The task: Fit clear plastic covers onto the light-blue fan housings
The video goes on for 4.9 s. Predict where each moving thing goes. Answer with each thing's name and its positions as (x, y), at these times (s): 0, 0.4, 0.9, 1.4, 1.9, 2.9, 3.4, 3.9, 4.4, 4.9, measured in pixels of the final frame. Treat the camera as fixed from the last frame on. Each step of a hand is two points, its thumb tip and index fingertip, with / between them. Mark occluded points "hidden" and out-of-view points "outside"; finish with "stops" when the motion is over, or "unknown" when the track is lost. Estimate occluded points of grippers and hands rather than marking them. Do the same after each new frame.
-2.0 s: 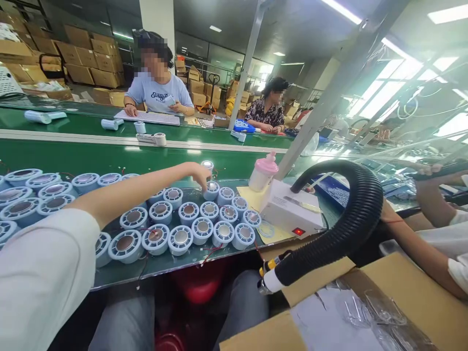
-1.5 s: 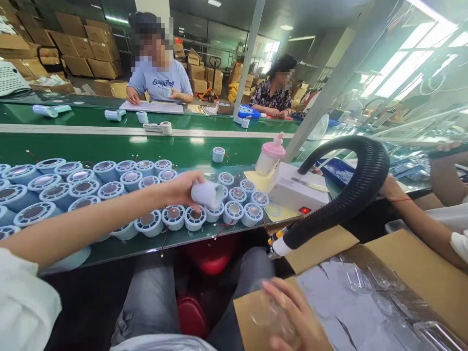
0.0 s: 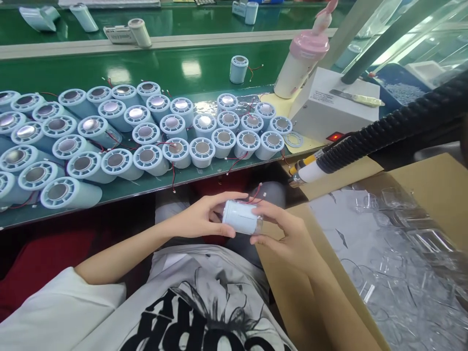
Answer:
light-blue fan housing: (240, 216) (241, 223) (243, 226) (244, 226) (244, 224) (243, 225) (235, 127) (229, 56) stops
light-blue fan housing: (227, 103) (227, 103) (227, 103) (227, 103) (227, 103) (227, 103) (227, 103) (226, 137) (224, 178) (222, 231)
clear plastic cover: (250, 218) (251, 224) (251, 227) (252, 228) (250, 225) (251, 227) (237, 125) (229, 60) stops
clear plastic cover: hidden hidden hidden hidden hidden hidden hidden hidden (315, 237) (252, 215)
left hand: (237, 237)/(248, 197) (234, 247)/(252, 201) (231, 249)/(254, 205) (230, 249)/(253, 206) (232, 244)/(252, 206) (225, 228)/(239, 205) unknown
right hand: (249, 237)/(249, 212) (253, 241)/(254, 212) (258, 228)/(256, 214) (264, 208)/(250, 220) (259, 203)/(247, 238) (264, 226)/(255, 207) (378, 233)/(377, 235) unknown

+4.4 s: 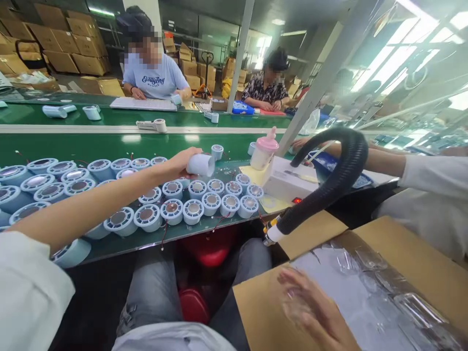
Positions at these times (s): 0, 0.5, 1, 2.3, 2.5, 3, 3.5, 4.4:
light-blue fan housing: (214, 233) (209, 292) (221, 286) (225, 290) (225, 291) (226, 288) (261, 254) (257, 268)
clear plastic cover: (295, 302) (238, 276) (231, 289) (231, 291) (231, 292) (232, 291) (264, 260) (262, 272)
right hand: (297, 302)/(282, 271) (235, 292)/(229, 287) (241, 278)/(243, 297) (239, 297)/(240, 277) (241, 285)/(239, 278) (244, 270)/(237, 284) (271, 251)/(258, 254) (266, 259)/(250, 272)

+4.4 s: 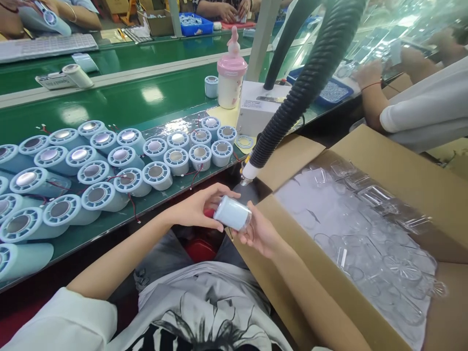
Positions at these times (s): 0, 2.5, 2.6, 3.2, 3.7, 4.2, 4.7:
light-blue fan housing: (232, 214) (152, 98) stops
light-blue fan housing: (131, 140) (119, 146) (153, 216) (194, 232) (197, 232) (197, 240) (198, 241)
clear plastic cover: (237, 215) (151, 102) stops
clear plastic cover: hidden (265, 223) (221, 230) (205, 232) (207, 231) (207, 238) (207, 240)
left hand: (222, 233)/(237, 197) (124, 138)/(150, 153) (161, 186)/(180, 203) (205, 252)/(209, 216) (200, 246)/(207, 210) (198, 265)/(209, 214) (198, 266)/(209, 216)
right hand: (245, 200)/(230, 217) (265, 223)/(249, 211) (226, 239)/(212, 215) (211, 225)/(216, 238) (214, 246)/(208, 228) (216, 252)/(213, 224) (216, 235)/(217, 223)

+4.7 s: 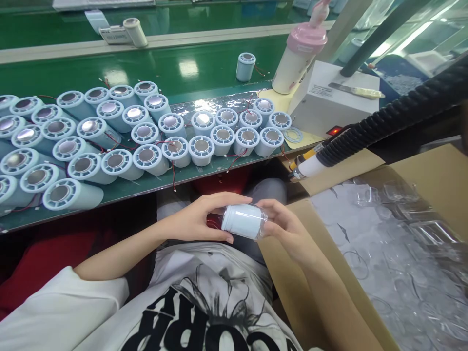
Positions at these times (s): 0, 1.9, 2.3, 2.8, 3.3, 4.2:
light-blue fan housing: (242, 221) hidden hidden (201, 44) stops
light-blue fan housing: (157, 105) hidden hidden hidden (165, 99) (232, 217)
clear plastic cover: (249, 222) hidden hidden (201, 48) stops
right hand: (260, 221)/(256, 209) (270, 216)/(264, 195) (387, 225)/(393, 223) unknown

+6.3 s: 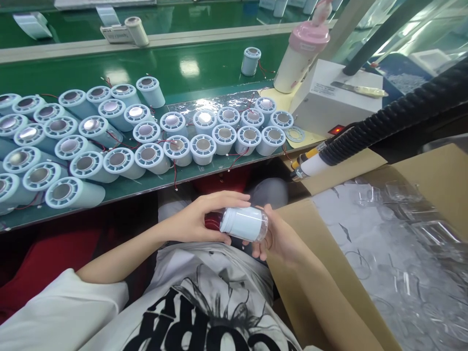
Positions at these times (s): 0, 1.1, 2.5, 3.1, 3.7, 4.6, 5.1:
light-blue fan housing: (242, 223) (235, 224) (216, 53) stops
light-blue fan housing: (151, 92) (151, 92) (157, 105) (221, 211) (232, 211) (234, 224) (235, 226)
clear plastic cover: (249, 224) (237, 227) (216, 57) stops
clear plastic cover: hidden hidden (333, 212) (242, 219) (241, 213) (242, 225) (242, 227)
left hand: (229, 245)/(252, 205) (227, 225)/(236, 201) (155, 80)/(173, 111) (228, 214)/(231, 201) (230, 223)/(237, 194) (224, 250)/(242, 203) (224, 251)/(243, 204)
right hand: (260, 200)/(245, 225) (252, 227)/(238, 206) (337, 213)/(322, 199) (233, 225)/(237, 225) (241, 230)/(239, 211) (248, 238)/(246, 212) (252, 229)/(249, 212)

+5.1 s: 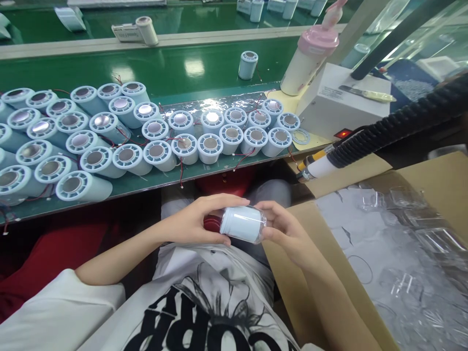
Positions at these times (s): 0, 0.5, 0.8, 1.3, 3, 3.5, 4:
light-blue fan housing: (241, 224) (242, 227) (242, 226) (240, 220) hidden (185, 46) (185, 46)
clear plastic cover: (249, 225) (249, 228) (249, 227) (245, 221) hidden (184, 48) (184, 48)
left hand: (230, 248)/(250, 203) (228, 248)/(251, 207) (228, 250)/(249, 205) (234, 238)/(244, 196) unknown
right hand: (258, 227)/(254, 211) (262, 210)/(251, 220) (257, 203)/(248, 240) (250, 242)/(248, 220) unknown

